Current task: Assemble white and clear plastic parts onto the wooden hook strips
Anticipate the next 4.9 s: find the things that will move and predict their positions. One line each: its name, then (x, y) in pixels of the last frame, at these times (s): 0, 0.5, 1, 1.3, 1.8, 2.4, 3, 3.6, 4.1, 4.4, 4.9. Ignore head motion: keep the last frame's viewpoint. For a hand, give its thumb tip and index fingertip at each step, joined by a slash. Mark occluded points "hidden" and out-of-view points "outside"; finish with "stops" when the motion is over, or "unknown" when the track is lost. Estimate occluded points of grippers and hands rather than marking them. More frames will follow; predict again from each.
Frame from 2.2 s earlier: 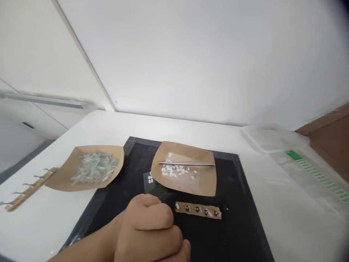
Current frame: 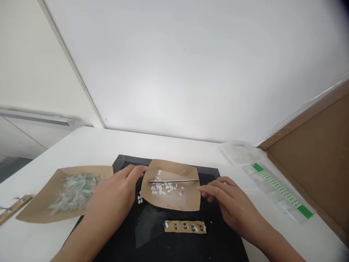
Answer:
clear plastic nail tip: hidden hidden hidden hidden hidden (86, 182) (106, 205) (174, 202) (191, 187) (191, 193) (182, 188)
left hand: (129, 180)/(143, 170) (137, 173)/(140, 170) (31, 250)/(45, 223) (59, 254)/(56, 236) (51, 257)/(49, 240) (61, 257)/(58, 238) (103, 222)/(107, 210) (170, 203)/(179, 203) (167, 189)/(165, 186) (164, 186)/(161, 192) (173, 198)/(174, 201)
right hand: (217, 193)/(199, 187) (176, 184)/(178, 185) (155, 180)/(133, 178) (95, 199)/(92, 187) (92, 191)/(93, 186) (95, 191)/(86, 188) (91, 213)/(113, 188) (173, 206)/(175, 208) (192, 189)/(193, 191) (193, 191)/(193, 197) (186, 187)/(187, 191)

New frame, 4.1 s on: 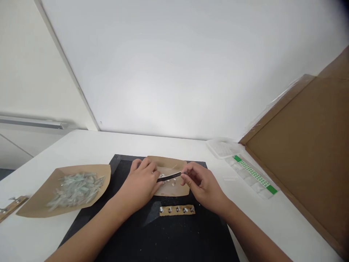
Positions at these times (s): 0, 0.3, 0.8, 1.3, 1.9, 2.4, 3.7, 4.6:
black nail file: (165, 178) (166, 177) (171, 176) (171, 176) (169, 176) (169, 175) (168, 174) (170, 172)
clear plastic nail tip: (182, 173) (181, 178) (174, 175) (173, 176) (170, 176) (169, 178) (173, 170) (173, 168)
left hand: (162, 179)/(160, 178) (159, 177)/(157, 183) (166, 182)/(168, 186) (167, 179)/(172, 178) (163, 179)/(165, 180) stops
right hand: (182, 174)/(183, 177) (183, 176)/(184, 181) (177, 174)/(178, 177) (178, 175)/(179, 185) (176, 173)/(178, 183) (175, 173)/(177, 183) (176, 171)/(179, 183) (176, 170)/(179, 182)

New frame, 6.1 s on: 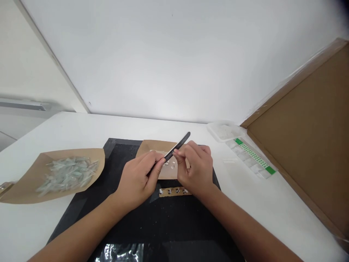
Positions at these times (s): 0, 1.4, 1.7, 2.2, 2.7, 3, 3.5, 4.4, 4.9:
clear plastic nail tip: (174, 151) (181, 153) (178, 153) (177, 155) (177, 159) (179, 158) (178, 160) (180, 156) (170, 160)
left hand: (162, 162)/(165, 164) (161, 164)/(169, 159) (163, 167)/(169, 152) (164, 166)/(173, 151) (165, 166)/(174, 154) (165, 166)/(173, 154) (164, 165)/(172, 154) (167, 167)/(175, 176) (163, 167)/(168, 181)
right hand: (177, 155)/(179, 167) (183, 152)/(184, 153) (180, 155)/(181, 155) (181, 161)/(178, 159) (181, 159)/(179, 162) (183, 158)/(183, 162) (181, 159)/(181, 159) (184, 158)/(182, 163) (176, 160)/(176, 169)

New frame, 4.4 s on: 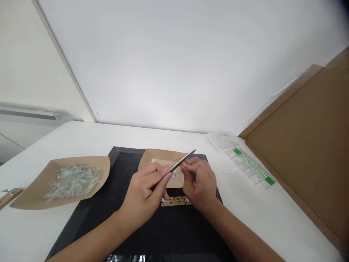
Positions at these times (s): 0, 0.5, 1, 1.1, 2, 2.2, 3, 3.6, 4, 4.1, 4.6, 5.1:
black nail file: (173, 168) (169, 168) (169, 166) (168, 166) (169, 167) (168, 167) (169, 167) (169, 166) (161, 158) (161, 159) (162, 157) (164, 158)
clear plastic nail tip: (182, 164) (172, 168) (175, 163) (174, 163) (175, 164) (172, 167) (178, 158) (177, 161) (182, 163) (181, 166) (180, 175) (181, 185)
left hand: (169, 174)/(177, 183) (166, 174)/(170, 188) (166, 172)/(175, 173) (166, 172)/(175, 170) (166, 173)/(174, 168) (166, 173)/(174, 167) (166, 173)/(175, 166) (165, 173)/(174, 164) (159, 165)/(158, 152) (158, 164)/(160, 157) (157, 164)/(162, 160) (174, 181)/(180, 180)
right hand: (185, 166)/(183, 170) (178, 168)/(178, 176) (179, 165)/(178, 173) (177, 164)/(178, 173) (180, 162)/(180, 170) (179, 163)/(179, 171) (181, 160)/(182, 168) (181, 161)/(181, 169) (183, 164)/(185, 168) (183, 167)/(185, 170) (178, 179)/(186, 181) (179, 190)/(186, 198)

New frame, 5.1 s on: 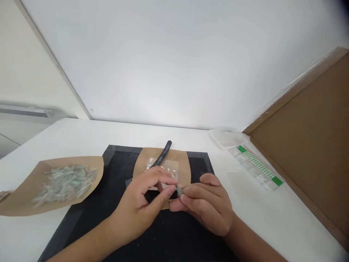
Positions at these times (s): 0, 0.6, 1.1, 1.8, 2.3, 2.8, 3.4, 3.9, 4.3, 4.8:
black nail file: (160, 159) (161, 159) (160, 160) (160, 160) (161, 159) (161, 159) (174, 169) (171, 174) (169, 175) (168, 175)
clear plastic nail tip: (179, 191) (179, 192) (176, 191) (178, 189) (179, 177) (178, 170) (178, 169) (174, 173) (176, 171) (178, 167)
left hand: (171, 187)/(178, 186) (176, 193)/(177, 187) (172, 190)/(174, 193) (165, 184)/(170, 183) (155, 166)/(161, 161) (157, 170)/(155, 164) (164, 175)/(173, 167) (168, 177)/(172, 178) (166, 182)/(171, 181) (164, 181)/(168, 183)
right hand: (177, 197)/(185, 207) (172, 203)/(184, 205) (174, 196)/(182, 208) (173, 194)/(180, 198) (181, 179)/(179, 175) (180, 172)/(179, 173) (182, 171)/(183, 175) (179, 174)/(180, 182) (181, 172)/(183, 181) (180, 169)/(183, 179)

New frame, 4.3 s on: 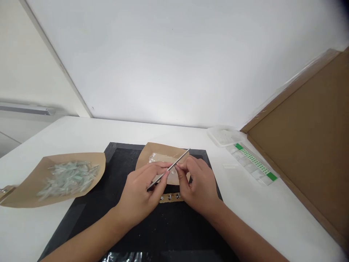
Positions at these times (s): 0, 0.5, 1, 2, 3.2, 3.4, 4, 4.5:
left hand: (166, 175)/(171, 175) (165, 174)/(169, 176) (164, 175)/(168, 177) (163, 172)/(164, 177) (164, 172)/(165, 176) (163, 172)/(165, 177) (163, 173)/(165, 176) (165, 174)/(172, 170)

